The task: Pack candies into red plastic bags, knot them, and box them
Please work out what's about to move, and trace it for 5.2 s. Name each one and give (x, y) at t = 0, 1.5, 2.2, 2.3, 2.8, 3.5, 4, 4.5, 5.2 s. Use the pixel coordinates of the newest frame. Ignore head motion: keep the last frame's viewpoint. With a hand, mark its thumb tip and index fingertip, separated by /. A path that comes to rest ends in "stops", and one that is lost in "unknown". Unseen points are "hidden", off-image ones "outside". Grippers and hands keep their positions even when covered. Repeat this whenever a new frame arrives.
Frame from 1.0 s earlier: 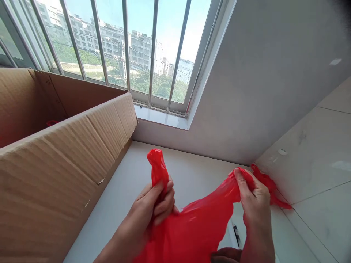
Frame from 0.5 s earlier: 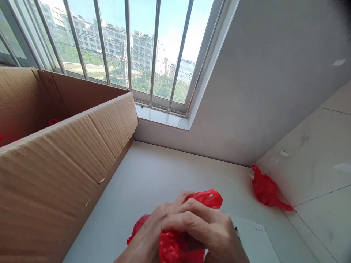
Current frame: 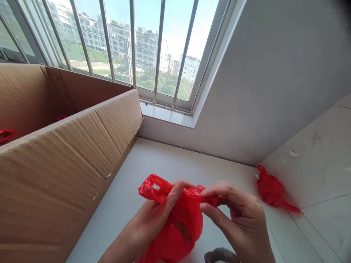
red plastic bag of candies: (175, 228) (180, 206) (173, 222) (173, 222) (172, 221) (174, 223) (182, 208) (180, 207) (183, 186)
left hand: (184, 185)/(191, 200) (175, 186)/(179, 194) (174, 186)/(174, 190) (173, 188)/(172, 192) (169, 191)/(168, 196) (170, 188)/(171, 195) (172, 185)/(174, 195) (178, 188)/(172, 197) (170, 163)/(170, 175)
right hand: (198, 207)/(197, 203) (186, 193)/(175, 178) (183, 190)/(177, 178) (188, 186)/(181, 184) (187, 191)/(181, 196) (189, 189)/(186, 186) (196, 184)/(190, 183) (188, 193)/(183, 178) (206, 165)/(200, 168)

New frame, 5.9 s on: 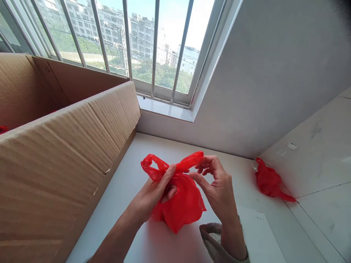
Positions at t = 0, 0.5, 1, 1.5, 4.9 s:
red plastic bag of candies: (180, 201) (169, 206) (179, 207) (178, 208) hidden
left hand: (177, 167)/(167, 196) (186, 182)/(185, 180) (178, 189)/(177, 191) (177, 185)/(183, 189) unknown
right hand: (188, 171)/(194, 164) (195, 193)/(184, 188) (186, 195)/(175, 169) (188, 177)/(181, 176) (270, 161)/(273, 161)

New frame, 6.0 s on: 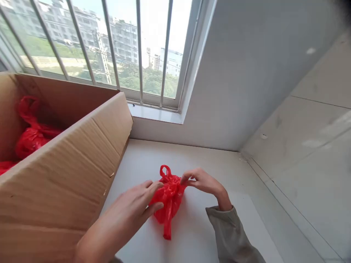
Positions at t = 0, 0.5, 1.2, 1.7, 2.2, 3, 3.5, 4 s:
red plastic bag of candies: (169, 199) (169, 222) (172, 200) (170, 194) (172, 203) (180, 182) (178, 184) (177, 193)
left hand: (157, 205)/(162, 193) (170, 215)/(168, 206) (170, 196)/(170, 195) (146, 185)/(148, 188) (168, 182)/(170, 189) (152, 167)/(160, 165) (156, 180)/(176, 173) (146, 172)/(157, 157)
right hand: (188, 182)/(181, 186) (177, 203)/(168, 202) (177, 186)/(181, 191) (188, 177)/(190, 184) (179, 183)/(173, 178) (211, 169)/(210, 162) (188, 178)/(180, 164) (196, 188)/(195, 199)

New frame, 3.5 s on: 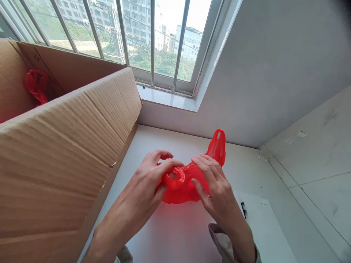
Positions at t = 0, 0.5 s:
red plastic bag of candies: (186, 184) (184, 193)
left hand: (160, 177)/(185, 171) (148, 166)/(162, 148)
right hand: (199, 178)/(191, 160) (207, 189)/(205, 200)

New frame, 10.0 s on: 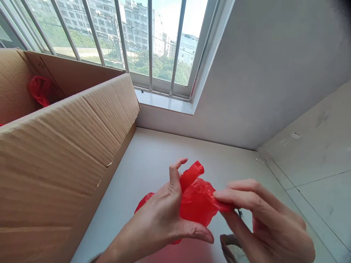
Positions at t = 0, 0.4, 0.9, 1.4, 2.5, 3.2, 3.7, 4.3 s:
red plastic bag of candies: (193, 207) (180, 219) (161, 231) (180, 210) (197, 174) (188, 193) (187, 194) (184, 189)
left hand: (211, 236)/(190, 164) (191, 197)/(195, 212) (197, 198)/(195, 201) (177, 186)/(180, 199) (173, 175)/(163, 188) (160, 187)/(154, 197) (162, 189)/(157, 201) (158, 192)/(146, 201)
right hand: (222, 200)/(214, 203) (202, 185)/(195, 169) (202, 231)/(193, 241) (194, 182)/(179, 166) (232, 159)/(230, 158) (221, 164)/(217, 167) (214, 170)/(211, 176) (216, 166)/(211, 169)

